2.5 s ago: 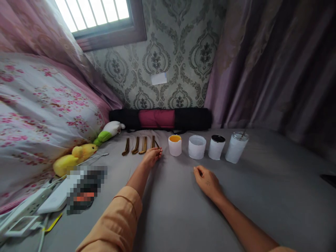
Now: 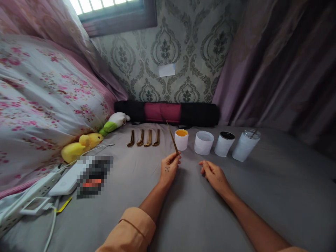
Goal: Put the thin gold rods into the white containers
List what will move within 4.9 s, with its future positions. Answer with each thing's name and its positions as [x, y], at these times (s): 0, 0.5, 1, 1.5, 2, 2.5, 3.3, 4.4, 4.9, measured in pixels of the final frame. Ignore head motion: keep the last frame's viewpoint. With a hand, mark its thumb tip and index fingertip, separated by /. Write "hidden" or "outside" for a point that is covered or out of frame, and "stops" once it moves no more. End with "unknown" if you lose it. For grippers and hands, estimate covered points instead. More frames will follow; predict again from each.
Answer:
thin gold rod: [173, 139] [178, 138] [189, 139] [201, 146] [208, 153] [209, 157] [210, 161] [212, 160] [213, 159]
left hand: [180, 157]/[181, 153] [182, 159]/[184, 154] [185, 161]/[189, 157] [187, 165]/[191, 161] [187, 167]/[192, 164] [188, 169]/[193, 166] [188, 169]/[193, 167] [188, 163]/[190, 163] [191, 162]/[193, 165]

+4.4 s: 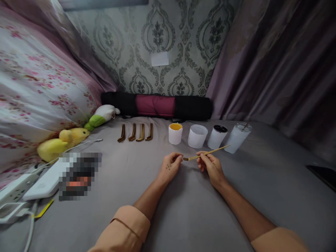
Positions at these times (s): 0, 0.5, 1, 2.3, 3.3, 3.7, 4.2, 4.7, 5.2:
thin gold rod: [206, 153] [208, 153] [206, 154] [200, 157] [202, 158] [203, 159] [204, 158] [227, 155] [257, 145]
right hand: [202, 154]/[198, 154] [202, 154]/[198, 155] [201, 155]/[196, 156] [215, 151]/[208, 151] [228, 151]/[221, 152] [227, 153]/[222, 154] [228, 151]/[224, 153] [259, 145]/[254, 148] [301, 133]/[295, 136]

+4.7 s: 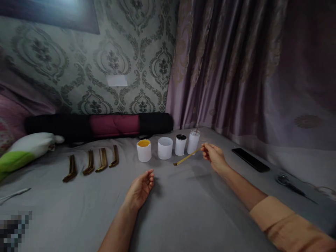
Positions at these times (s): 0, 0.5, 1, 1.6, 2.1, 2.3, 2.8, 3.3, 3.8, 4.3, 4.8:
thin gold rod: [188, 156] [204, 143] [211, 132] [211, 121] [205, 125] [202, 127] [199, 131] stops
right hand: [204, 143]/[203, 146] [220, 131]/[218, 133] [228, 118]/[225, 121] [227, 107]/[222, 111] [215, 109]/[212, 112] [211, 112]/[208, 115] [203, 120]/[200, 123] [201, 124]/[199, 126] [201, 124]/[199, 127] [200, 126]/[198, 128] [199, 127]/[198, 129]

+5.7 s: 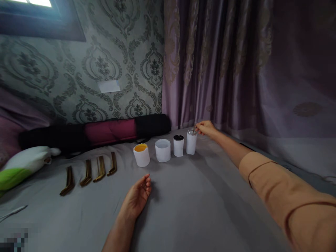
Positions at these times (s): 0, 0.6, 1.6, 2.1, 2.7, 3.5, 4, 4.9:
left hand: [147, 178]/[149, 175] [147, 178]/[148, 175] [146, 178]/[148, 175] [146, 178]/[148, 175] [146, 178]/[148, 176] [146, 178]/[147, 175] [146, 177]/[147, 174] [141, 172]/[141, 171]
right hand: [195, 125]/[195, 127] [198, 124]/[197, 127] [203, 125]/[201, 129] [204, 130]/[202, 134] [201, 135]/[199, 138] [189, 149]/[187, 152] [174, 158]/[173, 162] [171, 161]/[171, 166]

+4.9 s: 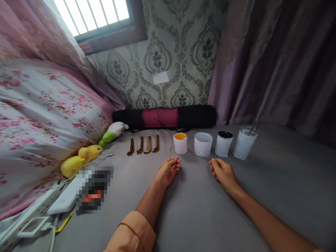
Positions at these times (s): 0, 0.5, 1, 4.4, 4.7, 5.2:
left hand: [178, 160]/[178, 158] [165, 149]/[164, 149] unknown

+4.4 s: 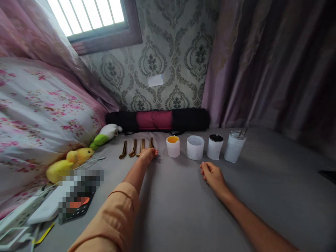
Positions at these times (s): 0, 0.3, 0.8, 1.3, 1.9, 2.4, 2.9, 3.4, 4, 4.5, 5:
thin gold rod: hidden [153, 146] [155, 147] [156, 150] [158, 149] [167, 142] [188, 145] [198, 156] [202, 161] [204, 163] [204, 165]
right hand: [202, 163]/[200, 169] [203, 163]/[200, 168] [202, 163]/[200, 168] [202, 164]/[200, 168] [201, 164]/[198, 167] [205, 160]/[198, 166] [202, 164]/[196, 164] [200, 167]/[197, 159] [197, 170]/[196, 162] [199, 166]/[196, 165] [200, 166]/[197, 165]

